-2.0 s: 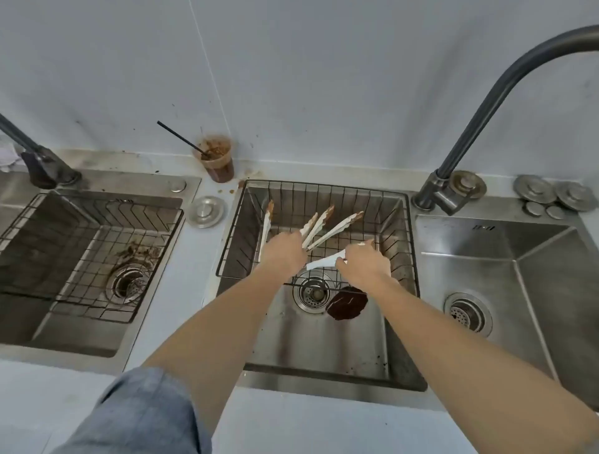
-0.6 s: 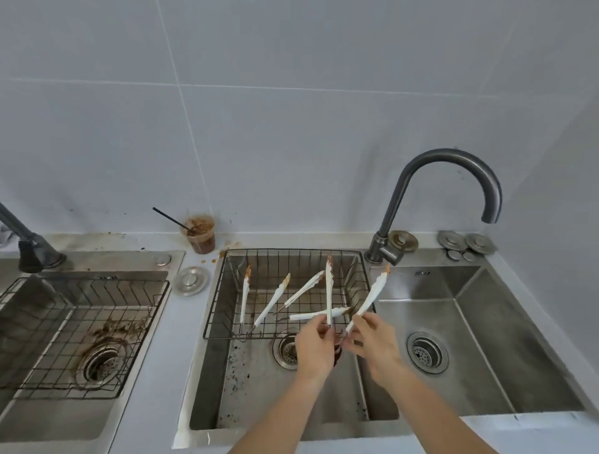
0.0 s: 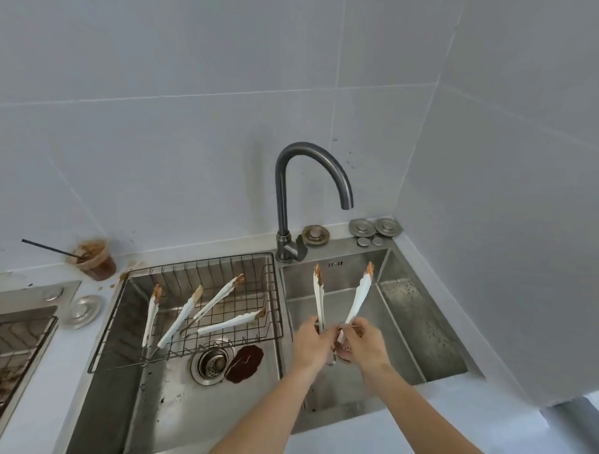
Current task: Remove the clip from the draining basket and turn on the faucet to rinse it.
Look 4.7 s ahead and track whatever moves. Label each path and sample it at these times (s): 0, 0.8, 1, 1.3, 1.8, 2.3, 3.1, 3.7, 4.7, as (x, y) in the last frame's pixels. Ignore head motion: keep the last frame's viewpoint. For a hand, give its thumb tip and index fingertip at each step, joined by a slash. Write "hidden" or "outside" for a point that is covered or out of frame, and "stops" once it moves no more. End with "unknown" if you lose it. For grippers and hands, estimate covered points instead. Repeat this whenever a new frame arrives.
white tongs with metal hinge: (339, 307) (377, 293) (387, 291) (395, 286) (397, 284) (396, 285) (353, 279) (347, 283) (353, 290)
left hand: (336, 322)/(331, 327) (326, 268)/(306, 260) (309, 237)/(300, 234) (299, 242)/(301, 240) (305, 251)/(306, 246) (306, 249)/(304, 245) (334, 272)/(341, 287) (330, 275)/(331, 288) (337, 273)/(333, 292)
right hand: (344, 328)/(340, 329) (388, 303)/(381, 293) (397, 298)/(391, 290) (405, 295)/(398, 289) (406, 294)/(400, 287) (406, 293)/(401, 285) (357, 290)/(356, 285) (348, 293)/(347, 287) (351, 311)/(350, 307)

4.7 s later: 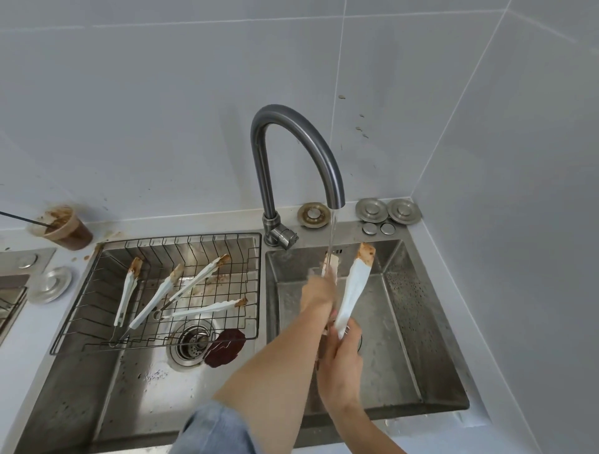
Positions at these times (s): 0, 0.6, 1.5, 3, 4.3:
white tongs with metal hinge: (343, 295) (339, 298) (360, 300) (346, 305) (321, 290)
left hand: (328, 269)/(323, 288) (322, 268)/(329, 293) (337, 253)/(347, 271) (331, 242)/(336, 270) (290, 241)/(304, 249)
right hand: (332, 328)/(332, 320) (331, 332)/(328, 322) (368, 325)/(360, 315) (358, 329)/(343, 335) (330, 295)/(321, 299)

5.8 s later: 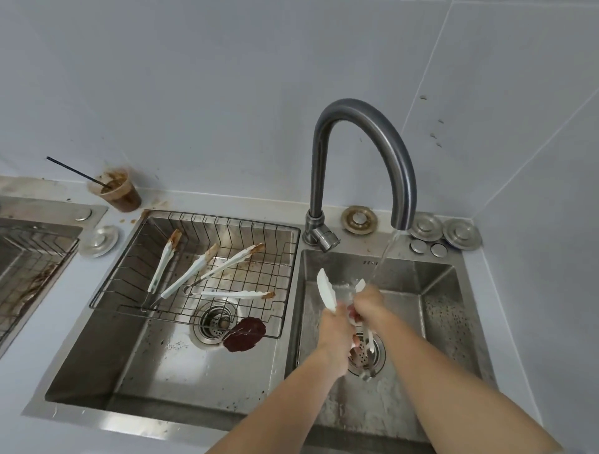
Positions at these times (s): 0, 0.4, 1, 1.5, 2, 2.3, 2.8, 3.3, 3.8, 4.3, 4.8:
white tongs with metal hinge: (350, 318) (349, 326) (348, 335) (367, 334) (371, 337) (372, 339) (351, 336) (356, 336) (357, 355) (340, 371) (342, 367)
left hand: (340, 306)/(354, 317) (342, 313)/(357, 328) (337, 321)/(356, 344) (353, 309)/(354, 308) (360, 292)/(366, 301) (363, 275)/(358, 296) (342, 291)/(333, 272) (337, 295)/(323, 282) (338, 322)/(340, 325) (323, 342)/(322, 349) (330, 332)/(325, 331)
right hand: (358, 301)/(353, 302) (353, 304)/(347, 308) (345, 280)/(343, 306) (389, 293)/(373, 304) (398, 304)/(376, 310) (404, 313)/(381, 311) (365, 289)/(360, 282) (375, 279)/(361, 297) (376, 329)/(376, 326) (355, 348)/(356, 359) (352, 332)/(354, 332)

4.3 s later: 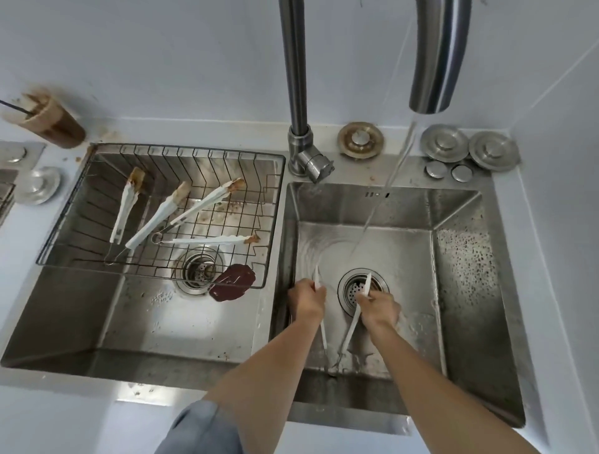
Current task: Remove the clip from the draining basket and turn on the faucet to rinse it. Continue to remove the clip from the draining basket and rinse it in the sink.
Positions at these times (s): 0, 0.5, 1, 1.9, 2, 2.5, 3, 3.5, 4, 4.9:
white tongs with metal hinge: (206, 225) (206, 225) (206, 225) (209, 223) (209, 222) (199, 219) (209, 253) (349, 335) (358, 295) (366, 275)
left hand: (319, 287)/(319, 295) (324, 278)/(319, 276) (189, 241)/(195, 239) (180, 220)/(190, 212) (181, 220)/(191, 214) (180, 208)/(180, 217) (183, 247)/(190, 253) (323, 329)/(325, 339) (336, 289)/(342, 292) (350, 258)/(361, 269)
right hand: (355, 291)/(356, 303) (350, 277)/(354, 276) (244, 254)/(255, 248) (207, 237)/(219, 251) (210, 235)/(216, 249) (208, 239)/(213, 244) (224, 274)/(220, 278) (364, 332)/(363, 338) (374, 298)/(373, 302) (375, 275)/(374, 284)

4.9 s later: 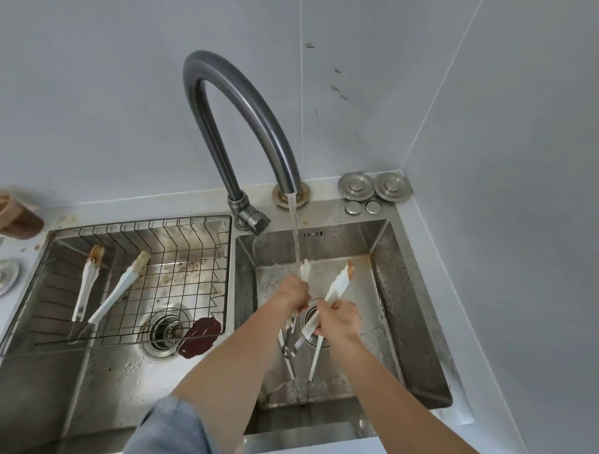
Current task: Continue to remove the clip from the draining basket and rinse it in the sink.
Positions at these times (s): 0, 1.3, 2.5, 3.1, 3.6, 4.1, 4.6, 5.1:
white tongs with metal hinge: (313, 304) (321, 318) (318, 326) (318, 327) (312, 323) (301, 311) (286, 299) (290, 297)
left hand: (299, 292)/(309, 300) (307, 272)/(311, 284) (303, 259)/(312, 285) (305, 259)/(315, 284) (303, 269)/(292, 274) (270, 279)/(269, 277) (268, 273)/(268, 277) (270, 274)/(270, 277)
right hand: (318, 302)/(319, 310) (333, 327)/(324, 333) (333, 344)/(323, 342) (334, 347)/(322, 346) (333, 331)/(316, 336) (322, 308)/(310, 313) (308, 302)/(301, 306) (305, 286)/(299, 292)

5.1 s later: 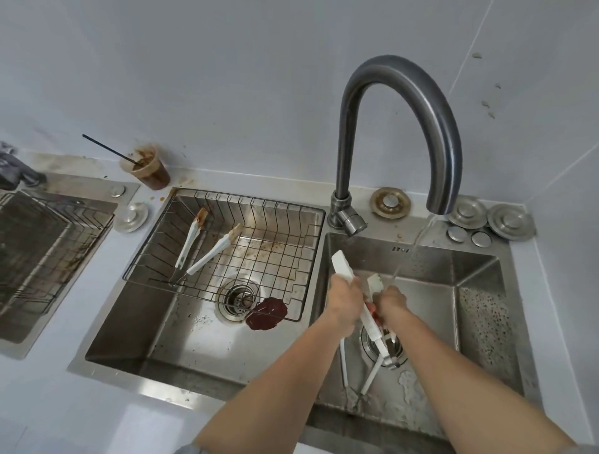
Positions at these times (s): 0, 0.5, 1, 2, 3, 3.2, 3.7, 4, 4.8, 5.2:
white tongs with metal hinge: (370, 307) (374, 312) (379, 315) (362, 318) (364, 321) (372, 323) (386, 325) (389, 314) (372, 353) (377, 360)
left hand: (354, 278)/(352, 281) (359, 285)/(361, 287) (375, 289)/(368, 287) (345, 295)/(353, 301) (348, 296)/(358, 304) (360, 293)/(364, 299) (388, 290)/(380, 300) (384, 278)/(377, 289) (356, 329)/(351, 322) (363, 338)/(353, 341)
right hand: (382, 300)/(375, 304) (383, 302)/(372, 300) (382, 291)/(379, 308) (377, 267)/(370, 290) (380, 270)/(379, 270) (389, 264)/(381, 277) (396, 307)/(406, 294) (394, 305)/(401, 306) (392, 348)/(384, 353) (391, 356)/(390, 364)

